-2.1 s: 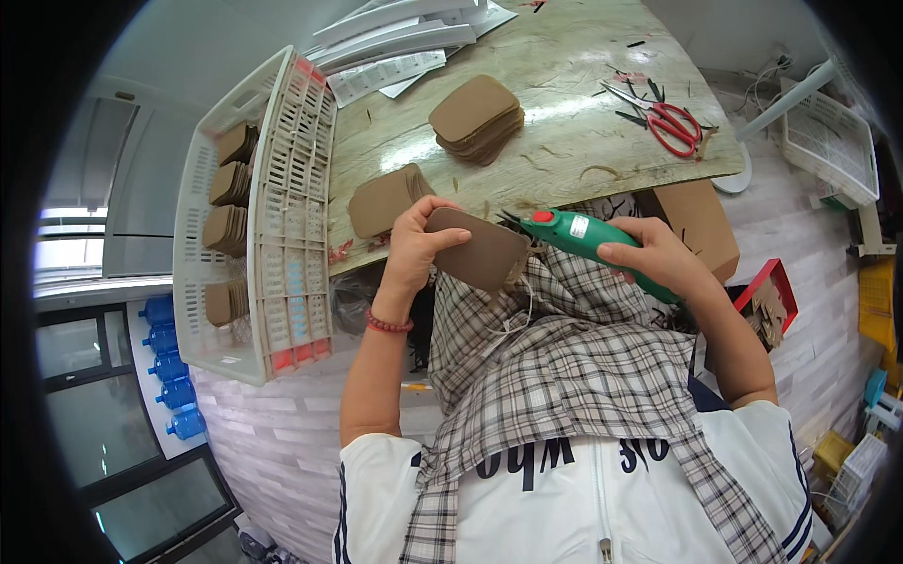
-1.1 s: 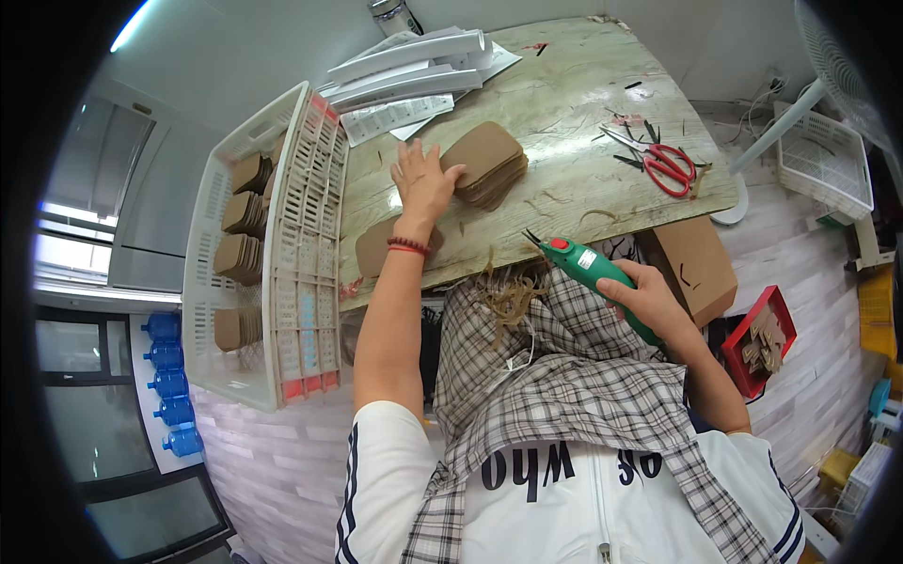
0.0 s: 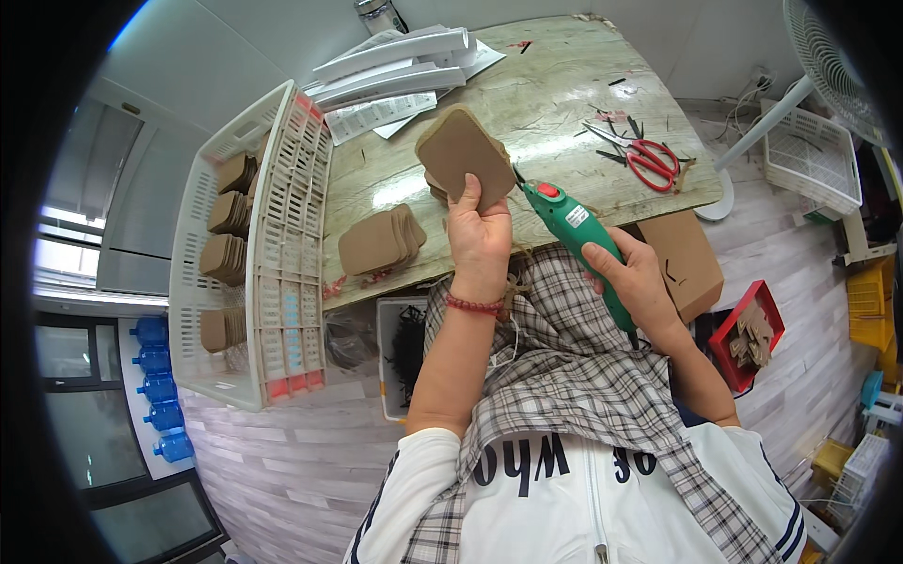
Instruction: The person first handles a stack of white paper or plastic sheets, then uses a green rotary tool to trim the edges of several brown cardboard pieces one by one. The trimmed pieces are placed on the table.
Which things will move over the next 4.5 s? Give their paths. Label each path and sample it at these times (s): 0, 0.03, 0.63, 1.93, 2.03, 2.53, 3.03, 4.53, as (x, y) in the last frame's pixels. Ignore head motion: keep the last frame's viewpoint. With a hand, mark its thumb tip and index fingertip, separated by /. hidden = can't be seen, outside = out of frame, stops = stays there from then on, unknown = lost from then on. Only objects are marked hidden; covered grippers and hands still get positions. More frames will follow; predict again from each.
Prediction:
green electric cutter: (581, 231) (582, 230) (592, 205) (581, 230) (583, 222) (605, 227) (595, 259) (577, 284)
brown rounded cardboard piece: (466, 158) (468, 158) (513, 188) (484, 176) (493, 179) (493, 199) (500, 241) (480, 287)
left hand: (465, 175)/(456, 162) (468, 175)/(457, 162) (516, 204)/(506, 184) (490, 191)/(475, 173) (497, 194)/(483, 176) (488, 215)/(478, 194) (488, 252)/(489, 226) (475, 269)/(473, 258)
right hand: (586, 248)/(582, 250) (587, 247)/(583, 249) (599, 221)/(593, 225) (582, 250)/(582, 235) (584, 240)/(583, 229) (615, 245)/(609, 241) (605, 275)/(601, 270) (588, 297)/(587, 297)

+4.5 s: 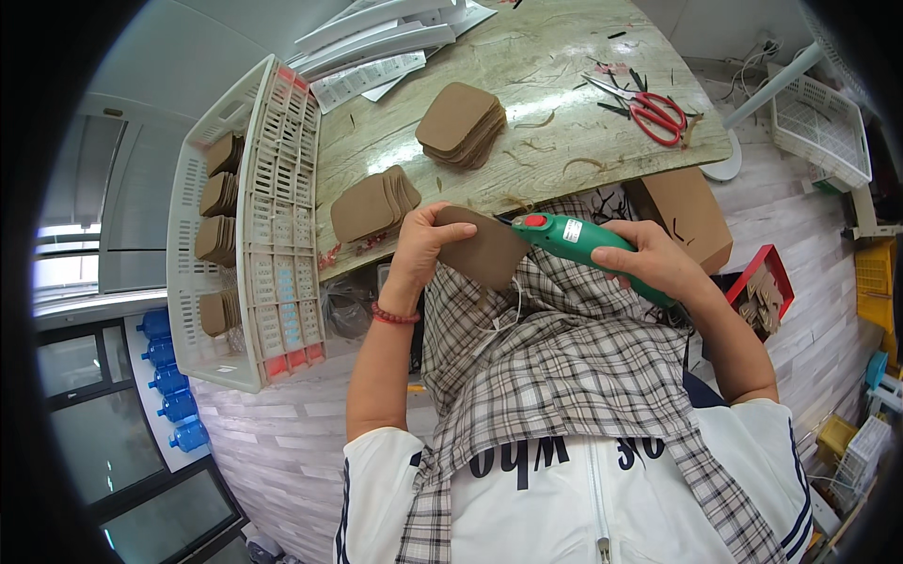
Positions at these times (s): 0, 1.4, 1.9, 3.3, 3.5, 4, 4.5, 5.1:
green electric cutter: (581, 241) (588, 205) (593, 195) (601, 155) (610, 171) (604, 211) (601, 218) (591, 243)
brown rounded cardboard piece: (478, 247) (363, 209) stops
brown rounded cardboard piece: (456, 116) (456, 116) (457, 108) (505, 140) (495, 157) (498, 192) (504, 229) (476, 240)
left hand: (472, 229)/(470, 217) (442, 132)/(411, 116) (457, 131)/(436, 128) (512, 158)/(495, 137) (496, 173)/(481, 148) (488, 209)/(486, 179) (488, 238)/(492, 208) (464, 222)/(463, 212)
right hand: (594, 254)/(592, 255) (596, 215)/(595, 224) (600, 208)/(595, 212) (611, 172)/(604, 174) (623, 188)/(615, 191) (613, 232)/(609, 221) (609, 235)/(605, 234) (605, 257)/(600, 253)

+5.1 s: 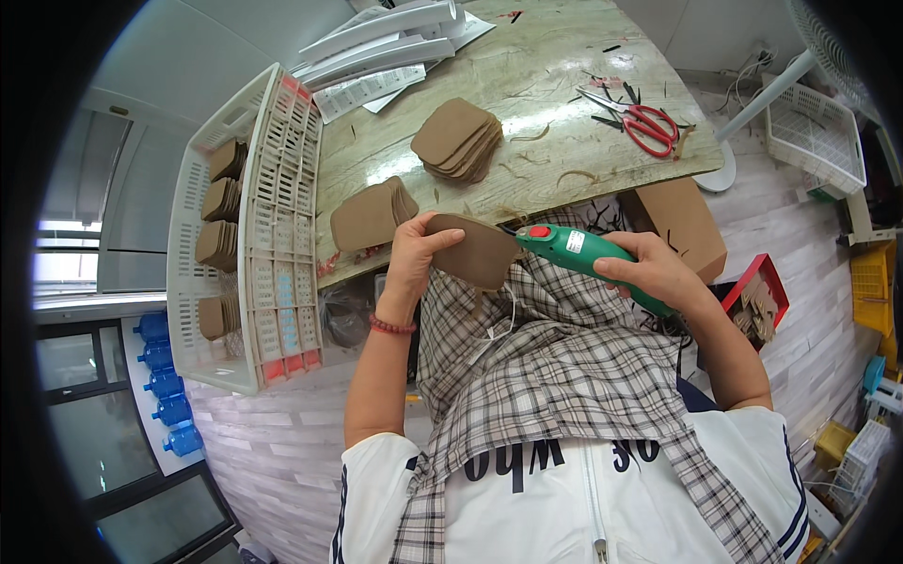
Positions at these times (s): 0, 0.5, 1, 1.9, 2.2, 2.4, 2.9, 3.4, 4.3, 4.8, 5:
green electric cutter: (583, 252) (569, 252) (568, 243) (585, 230) (584, 215) (582, 201) (580, 196) (591, 174) (603, 225) (593, 229) (591, 234)
brown rounded cardboard piece: (471, 250) (489, 267) (438, 250) (362, 218) stops
brown rounded cardboard piece: (450, 131) (450, 131) (450, 131) (450, 131) (443, 122) (442, 123) (461, 125) (503, 144) (503, 210) (501, 241) (473, 239)
left hand: (460, 233)/(459, 223) (483, 251)/(484, 239) (422, 233)/(418, 221) (442, 142)/(419, 131) (437, 143)/(421, 142) (443, 140)/(427, 131) (463, 140)/(445, 126) (506, 161)/(484, 138) (489, 226)/(491, 196) (482, 246)/(480, 222) (460, 232)/(451, 220)
right hand: (596, 266)/(592, 263) (576, 266)/(574, 261) (573, 257)/(572, 251) (592, 243)/(590, 242) (591, 231)/(588, 228) (587, 219)/(584, 216) (586, 217)/(582, 212) (596, 192)/(591, 195) (610, 246)/(607, 233) (602, 243)/(597, 241) (603, 246)/(597, 249)

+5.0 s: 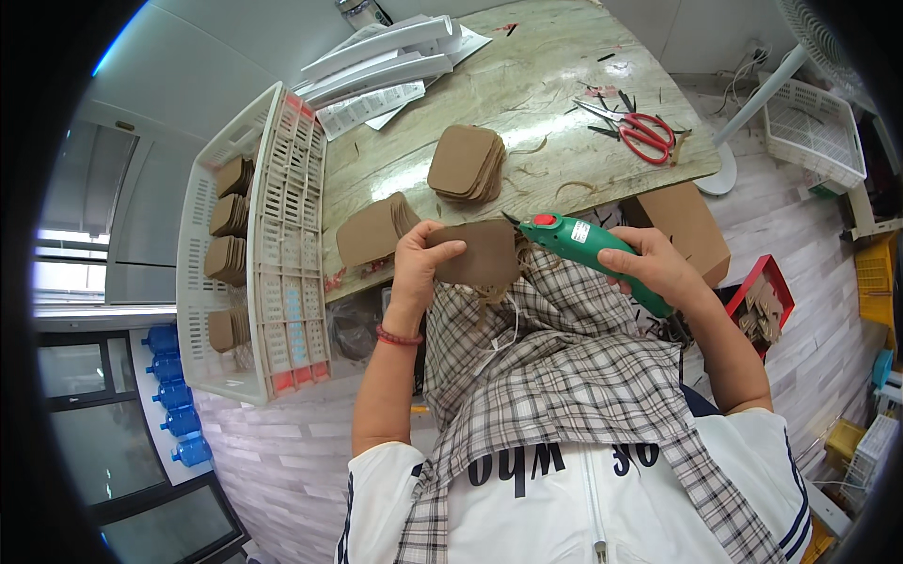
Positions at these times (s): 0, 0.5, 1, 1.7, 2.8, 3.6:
green electric cutter: (588, 244) (583, 260) (577, 264) (579, 236) (582, 213) (590, 194)
brown rounded cardboard piece: (473, 252) (468, 266) (495, 280) (368, 230) stops
brown rounded cardboard piece: (461, 158) (461, 158) (461, 158) (461, 158) (453, 140) (500, 159)
left hand: (462, 246)/(453, 234) (461, 251)/(458, 241) (491, 266)/(490, 255) (357, 213)/(335, 198) (459, 157)/(444, 145) (508, 178)/(488, 158)
right hand: (600, 256)/(595, 258) (592, 272)/(588, 270) (585, 277)/(580, 272) (586, 249)/(582, 248) (586, 232)/(583, 225) (594, 211)/(592, 212)

